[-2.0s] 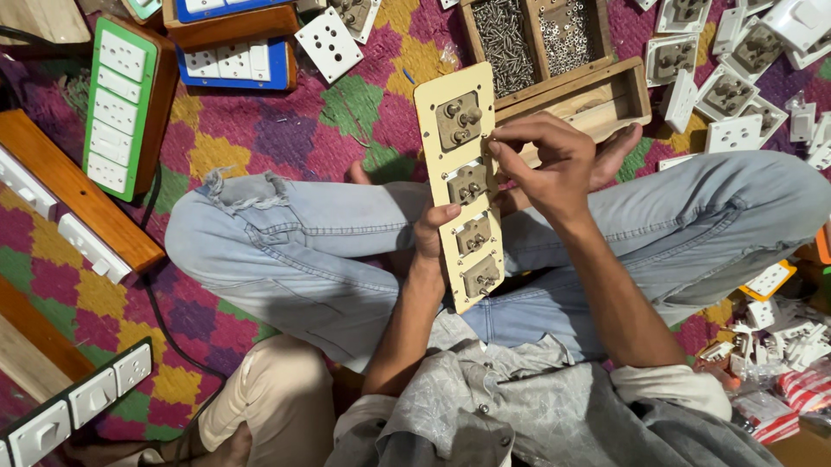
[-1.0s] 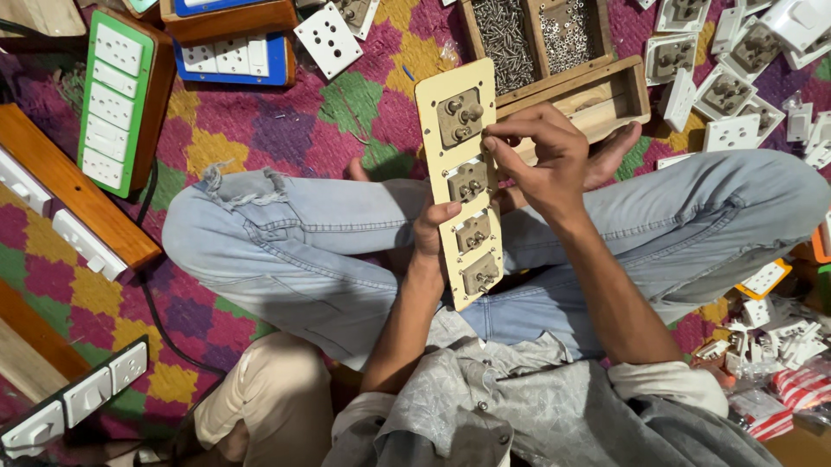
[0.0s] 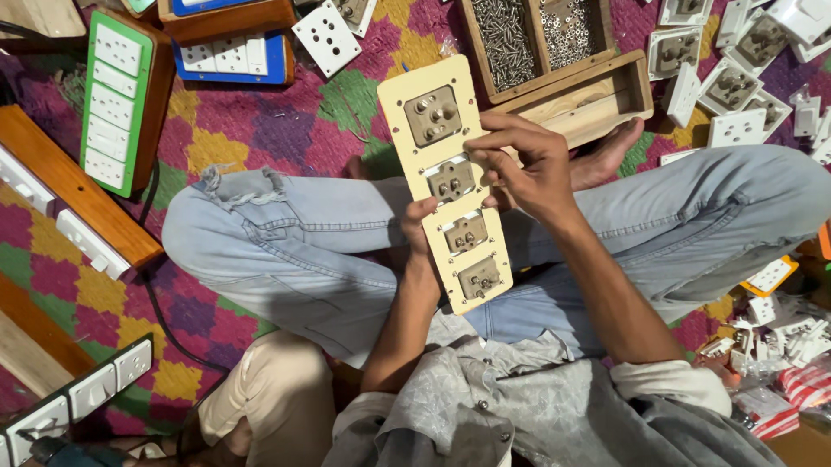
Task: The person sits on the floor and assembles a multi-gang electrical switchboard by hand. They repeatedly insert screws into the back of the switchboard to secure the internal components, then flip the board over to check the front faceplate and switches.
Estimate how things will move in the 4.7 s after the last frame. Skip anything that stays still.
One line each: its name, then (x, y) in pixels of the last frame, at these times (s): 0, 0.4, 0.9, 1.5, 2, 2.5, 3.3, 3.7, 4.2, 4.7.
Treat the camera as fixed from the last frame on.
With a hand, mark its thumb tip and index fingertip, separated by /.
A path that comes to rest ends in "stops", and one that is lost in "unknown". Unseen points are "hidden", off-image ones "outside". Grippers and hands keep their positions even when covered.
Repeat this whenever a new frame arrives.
light blue switchboard plate with cream back: (449, 184) (450, 184) (451, 182) (460, 180) (459, 195) (468, 201) stops
left hand: (430, 202)/(479, 177) (428, 201)/(481, 175) (427, 198)/(481, 167) (456, 181)/(457, 144) (440, 152)/(433, 138) (453, 160)/(438, 146) (453, 152)/(439, 138) (454, 149)/(441, 134) (457, 149)/(440, 134) (460, 151)/(442, 137)
right hand: (486, 148)/(476, 134) (484, 150)/(478, 136) (484, 147)/(480, 130) (507, 130)/(488, 112) (479, 165)/(477, 164) (526, 61)/(519, 57) (522, 57)/(526, 51) (532, 41)/(519, 27) (492, 117)/(491, 108) (472, 120)/(478, 116)

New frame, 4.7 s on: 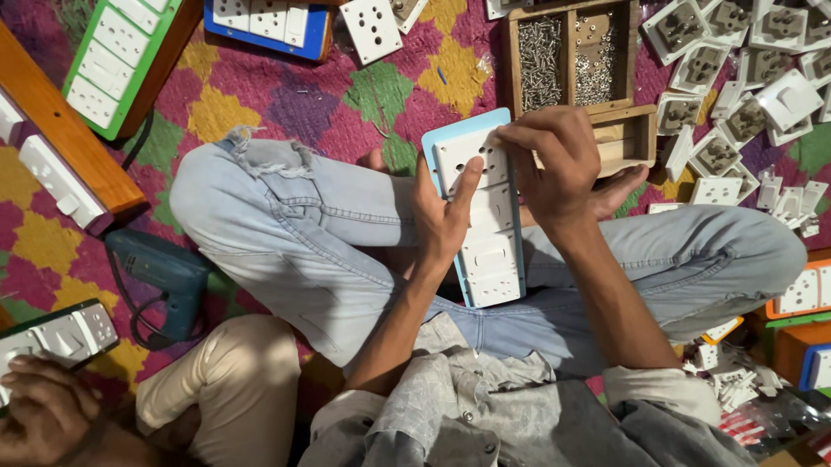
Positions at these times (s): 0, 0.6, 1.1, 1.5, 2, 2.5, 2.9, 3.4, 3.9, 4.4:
light blue switchboard plate with cream back: (478, 210) (480, 210) (474, 208) (463, 205) (452, 195) (464, 256) (475, 256) (474, 256) (469, 268) (469, 276)
left hand: (477, 164)/(459, 147) (476, 167)/(460, 148) (491, 175)/(431, 133) (497, 179)/(472, 127) (462, 140)/(444, 87) (458, 183)/(494, 160) (476, 187)/(495, 156) (479, 186)/(493, 155) (483, 189)/(510, 164) (489, 198)/(519, 177)
right hand: (499, 136)/(507, 134) (502, 137)/(513, 106) (489, 205)/(489, 159) (480, 214)/(482, 161) (512, 218)/(489, 164) (580, 95)/(576, 86) (587, 89)/(587, 88) (570, 92)/(574, 87) (533, 180)/(528, 163) (536, 187)/(532, 170)

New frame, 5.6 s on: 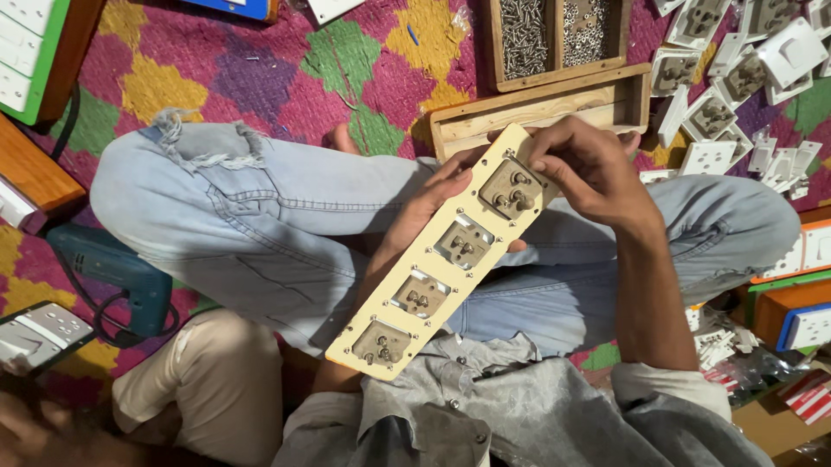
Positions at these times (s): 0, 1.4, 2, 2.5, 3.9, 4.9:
light blue switchboard plate with cream back: (447, 258) (446, 257) (464, 195) (451, 189) stops
left hand: (464, 174)/(497, 145) (462, 172)/(494, 147) (431, 136)/(402, 88) (437, 136)/(437, 126) (450, 137)/(440, 131) (446, 129)/(437, 120)
right hand: (533, 162)/(531, 152) (527, 155)/(521, 146) (493, 182)/(480, 146) (484, 162)/(480, 158) (510, 129)/(511, 117) (473, 160)/(474, 137)

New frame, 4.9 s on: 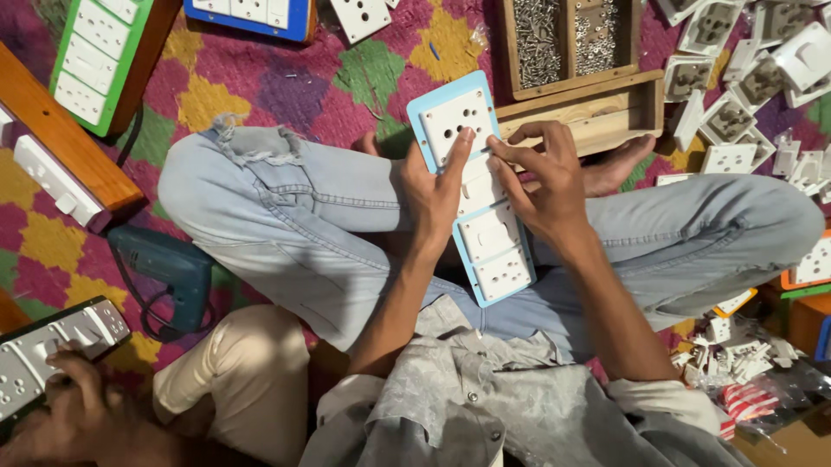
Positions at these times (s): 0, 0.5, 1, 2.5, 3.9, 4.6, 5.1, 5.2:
light blue switchboard plate with cream back: (474, 192) (468, 191) (501, 225) (433, 77) stops
left hand: (465, 137)/(457, 129) (459, 149)/(416, 120) (457, 250)/(492, 168) (450, 145)/(485, 128) (422, 150)/(465, 128) (421, 146)/(462, 124) stops
right hand: (491, 165)/(491, 143) (479, 195)/(483, 150) (507, 231)/(494, 178) (608, 60)/(599, 56) (501, 131)/(497, 117) (495, 140)/(487, 125) (495, 151)/(492, 134) (495, 153)/(492, 130)

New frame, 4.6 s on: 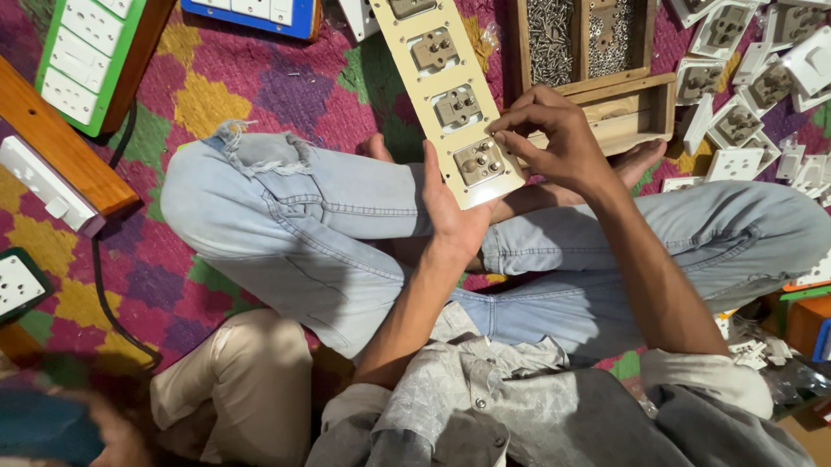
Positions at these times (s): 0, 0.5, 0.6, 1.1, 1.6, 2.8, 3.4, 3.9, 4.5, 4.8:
light blue switchboard plate with cream back: (441, 75) (439, 75) (438, 75) (438, 76) (438, 75) (437, 73) (492, 64) (401, 121) stops
left hand: (426, 146)/(468, 123) (422, 146)/(463, 123) (420, 146)/(461, 123) (419, 146)/(464, 123) (420, 147)/(460, 125) (418, 148)/(457, 125) (482, 160)/(462, 128) (482, 181)/(464, 149) (486, 176)/(465, 147) (487, 175)/(467, 147)
right hand: (502, 141)/(494, 125) (502, 152)/(500, 135) (502, 154)/(500, 131) (500, 153)/(502, 140) (502, 150)/(494, 131) (503, 150)/(504, 125) (535, 168)/(533, 128) (601, 122)/(578, 114) (546, 73)/(544, 66) (546, 62)/(556, 54)

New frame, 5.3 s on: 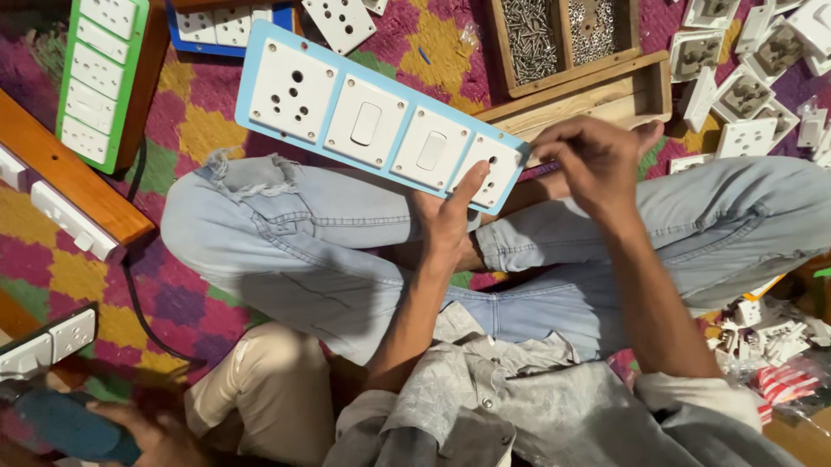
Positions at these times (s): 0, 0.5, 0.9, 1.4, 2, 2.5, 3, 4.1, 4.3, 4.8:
light blue switchboard plate with cream back: (390, 130) (383, 132) (390, 127) (440, 136) (443, 135) (460, 113) (476, 211) (497, 230) stops
left hand: (484, 171)/(464, 151) (479, 173)/(457, 151) (478, 174)/(458, 148) (488, 177)/(503, 171) (493, 210)/(537, 144) (501, 165)/(548, 81) (411, 112)/(508, 93) (464, 158)/(515, 142) (462, 158)/(515, 151) (459, 157)/(513, 151)
right hand: (545, 139)/(541, 134) (511, 162)/(522, 153) (511, 165)/(523, 144) (548, 142)/(551, 126) (545, 137)/(553, 127) (589, 106)/(588, 93) (576, 41)/(582, 20) (548, 127)/(550, 110) (533, 138)/(534, 115) (518, 139)/(512, 121)

